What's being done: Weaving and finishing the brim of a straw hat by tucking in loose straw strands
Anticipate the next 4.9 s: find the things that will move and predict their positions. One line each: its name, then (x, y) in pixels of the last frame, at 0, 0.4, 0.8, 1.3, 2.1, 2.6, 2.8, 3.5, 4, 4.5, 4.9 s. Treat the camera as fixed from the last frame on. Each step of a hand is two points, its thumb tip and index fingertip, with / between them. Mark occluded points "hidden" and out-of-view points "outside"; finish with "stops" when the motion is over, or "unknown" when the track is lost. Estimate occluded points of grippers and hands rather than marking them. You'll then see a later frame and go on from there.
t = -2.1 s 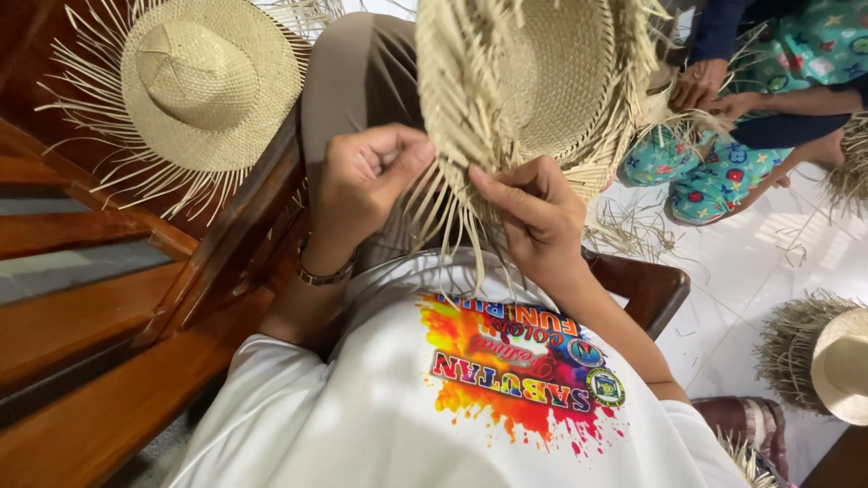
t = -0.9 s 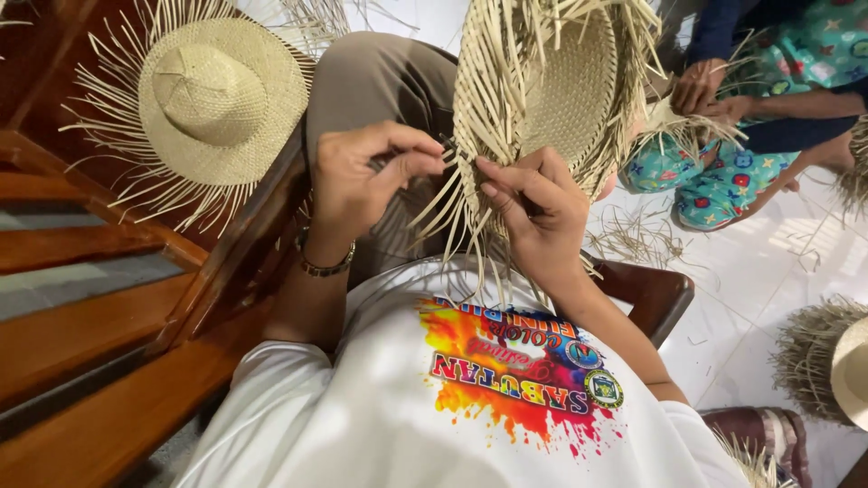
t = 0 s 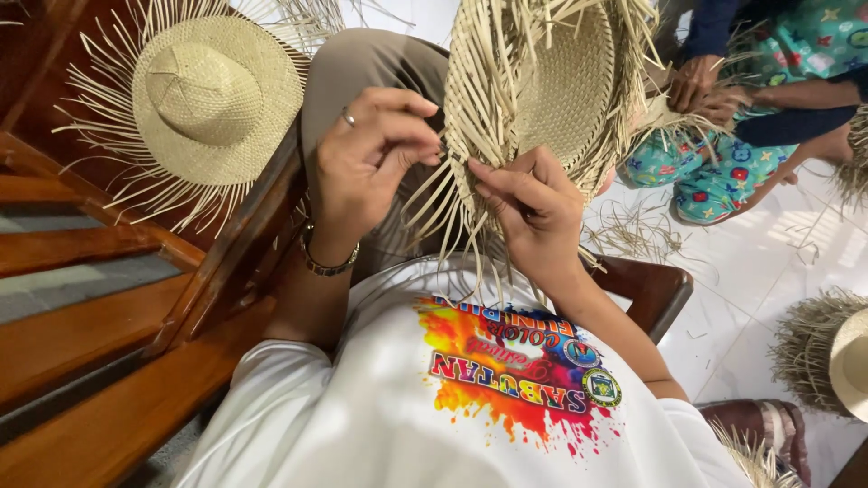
thin metal weaving tool: (462, 161) (463, 162) (483, 169) (476, 174) (470, 180) (482, 196) (489, 200) (550, 157) (513, 173) (506, 169) (515, 156)
left hand: (431, 137)/(436, 145) (429, 113)/(423, 121) (438, 145)/(433, 144) (445, 149)/(453, 155) (435, 142)/(433, 125) (424, 141)/(432, 125) (426, 142)/(431, 129) (430, 158)/(433, 147) (430, 157)/(437, 145) (424, 154)/(437, 150) (435, 165)/(435, 139)
right hand: (482, 183)/(477, 162) (475, 185)/(472, 160) (476, 176)/(493, 162) (480, 184)/(485, 175) (496, 212)/(485, 186) (513, 229)/(504, 204) (512, 228)/(509, 204) (527, 186)/(524, 165) (462, 181)/(476, 186) (461, 179)/(475, 188) (473, 168)/(484, 179)

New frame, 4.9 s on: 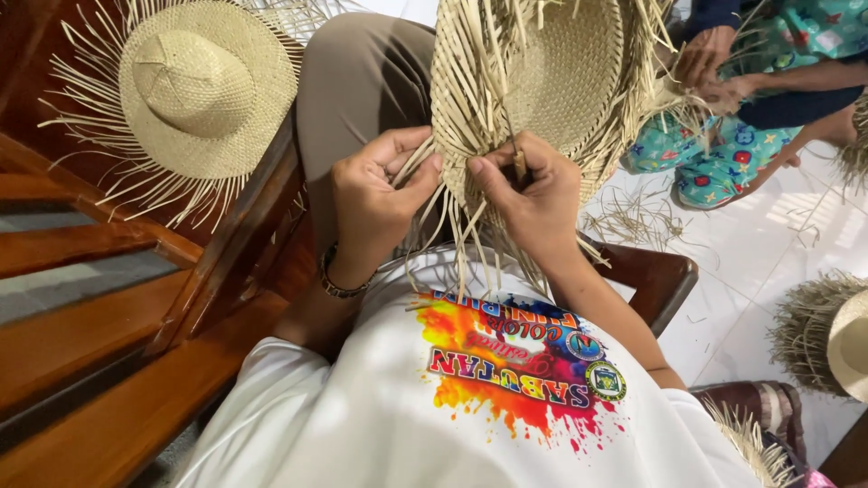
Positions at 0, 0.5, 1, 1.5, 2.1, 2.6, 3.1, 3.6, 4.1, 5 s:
thin metal weaving tool: (515, 146) (481, 164) (477, 166) (475, 166) (468, 160) (467, 159) (465, 162) (464, 156) (467, 157) (472, 158)
left hand: (432, 158)/(432, 130) (433, 160)/(431, 128) (438, 160)/(439, 132) (434, 156)/(432, 127) (431, 151)/(431, 125) (434, 149)/(432, 124) (432, 150)/(437, 137) (435, 149)/(442, 138) (420, 145)/(429, 144) (441, 163)/(448, 165)
right hand: (472, 159)/(484, 171) (515, 188)/(490, 168) (519, 192)/(489, 171) (506, 184)/(488, 168) (499, 179)/(484, 167) (508, 183)/(481, 166) (489, 182)/(474, 169) (485, 176)/(478, 162) stops

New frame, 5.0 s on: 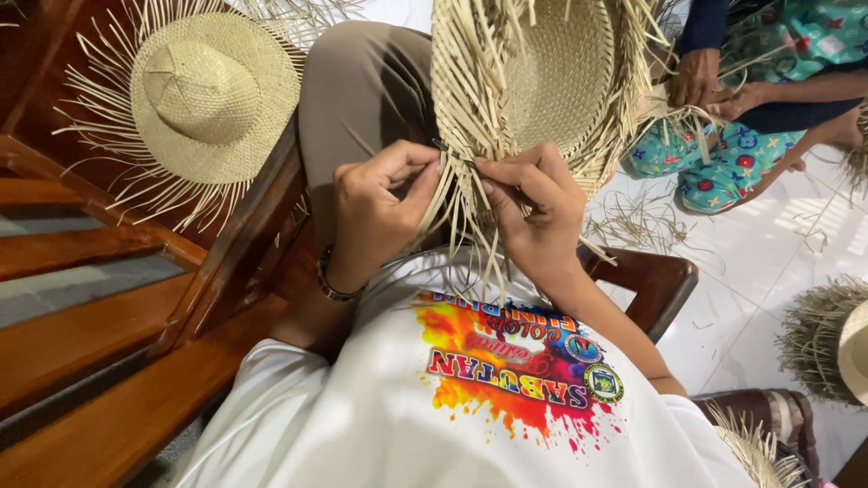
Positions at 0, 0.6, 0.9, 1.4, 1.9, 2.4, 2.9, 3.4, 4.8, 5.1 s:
thin metal weaving tool: (468, 161) (466, 163) (466, 162) (465, 160) (464, 160) (464, 161) (469, 174) (466, 168) (484, 183) (487, 190)
left hand: (438, 166)/(444, 168) (423, 150)/(436, 156) (403, 195)/(436, 192) (425, 138)/(421, 135) (430, 139)/(425, 141) (429, 128)/(436, 132) (414, 124)/(411, 132) (434, 158)/(435, 168) (439, 145)/(447, 145) (427, 134)/(438, 128)
right hand: (484, 173)/(481, 162) (479, 174)/(477, 161) (478, 172)/(477, 159) (475, 173)/(476, 158) (477, 174)/(476, 161) (476, 177)/(477, 162) (476, 181)/(481, 167) (472, 179)/(477, 169) (521, 216)/(503, 198) (524, 222)/(505, 208)

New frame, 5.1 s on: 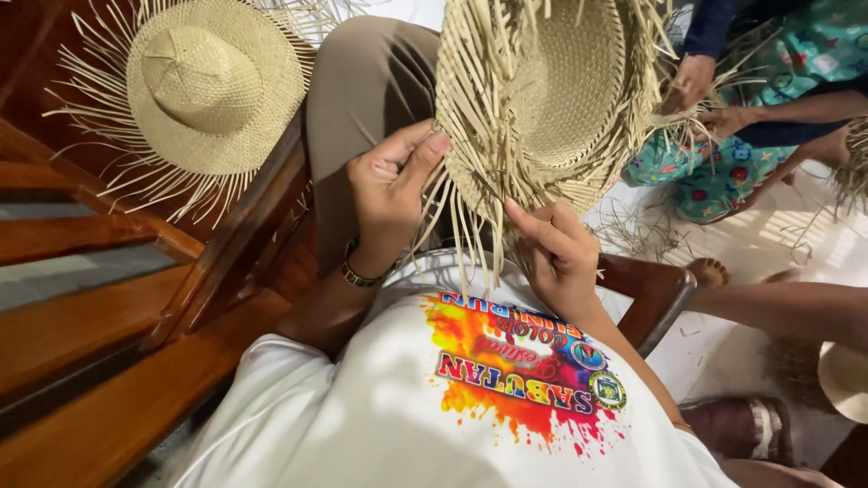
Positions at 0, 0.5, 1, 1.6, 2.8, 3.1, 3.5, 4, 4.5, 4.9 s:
thin metal weaving tool: (494, 190) (491, 200) (507, 209) (546, 182) (518, 143) (552, 100) (531, 161) (528, 160) (493, 171) (496, 170)
left hand: (439, 131)/(449, 126) (434, 136)/(437, 124) (444, 145)/(440, 120) (445, 155)/(444, 133) (437, 154)/(435, 121) (446, 160)/(444, 128) (449, 158)/(447, 126) (455, 167)/(450, 131) (457, 161)/(456, 139) (459, 164)/(456, 143)
right hand: (529, 223)/(512, 209) (519, 229)/(506, 213) (516, 226)/(515, 195) (508, 181)/(528, 209) (486, 155)/(509, 151) (536, 136)/(554, 130) (482, 192)/(504, 152) (491, 161)/(503, 161) (528, 201)/(501, 180) (536, 203)/(507, 179)

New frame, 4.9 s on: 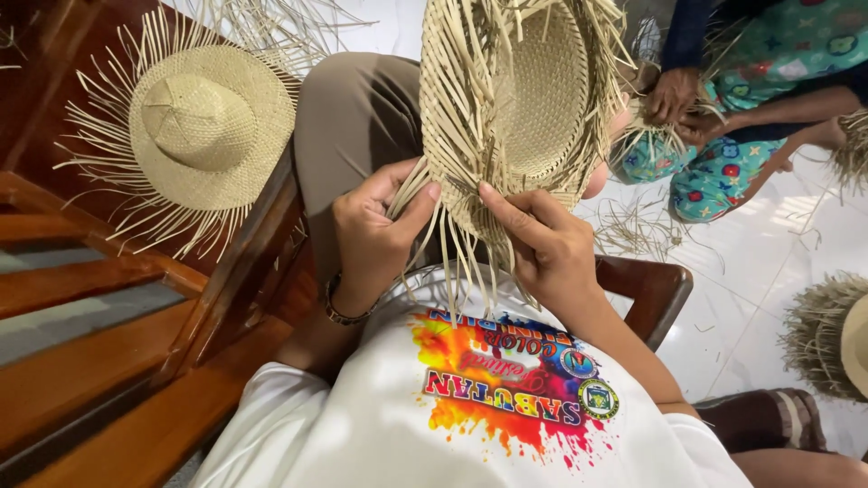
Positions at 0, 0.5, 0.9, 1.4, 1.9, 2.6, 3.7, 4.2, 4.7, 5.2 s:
left hand: (434, 185)/(429, 166) (441, 188)/(438, 168) (432, 185)/(427, 166) (436, 180)/(434, 162) (437, 181)/(434, 161) (427, 177)/(426, 170) (436, 169)/(438, 157) (429, 172)/(430, 163) stops

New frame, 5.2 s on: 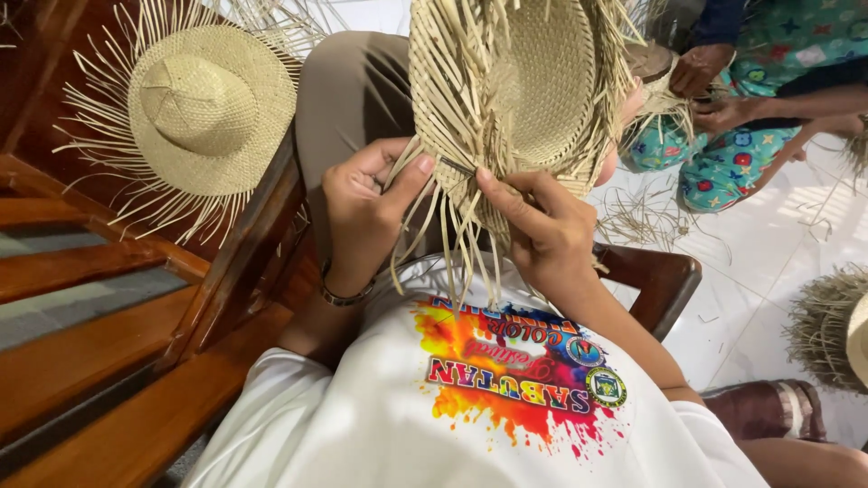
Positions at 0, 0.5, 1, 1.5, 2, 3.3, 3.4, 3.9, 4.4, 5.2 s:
left hand: (428, 157)/(429, 148) (429, 156)/(430, 148) (435, 161)/(434, 154) (439, 166)/(441, 166) (423, 169)/(428, 174) (427, 169)/(427, 166) (418, 166)/(422, 163) (430, 173)/(437, 175) (399, 180)/(426, 167) (408, 159)/(409, 165)
right hand: (520, 195)/(480, 180) (501, 195)/(475, 179) (492, 195)/(472, 179) (499, 199)/(473, 178) (496, 203)/(477, 184) (493, 213)/(479, 184) (493, 211)/(473, 185) (496, 195)/(474, 178) (492, 206)/(474, 185) (484, 207)/(473, 181)

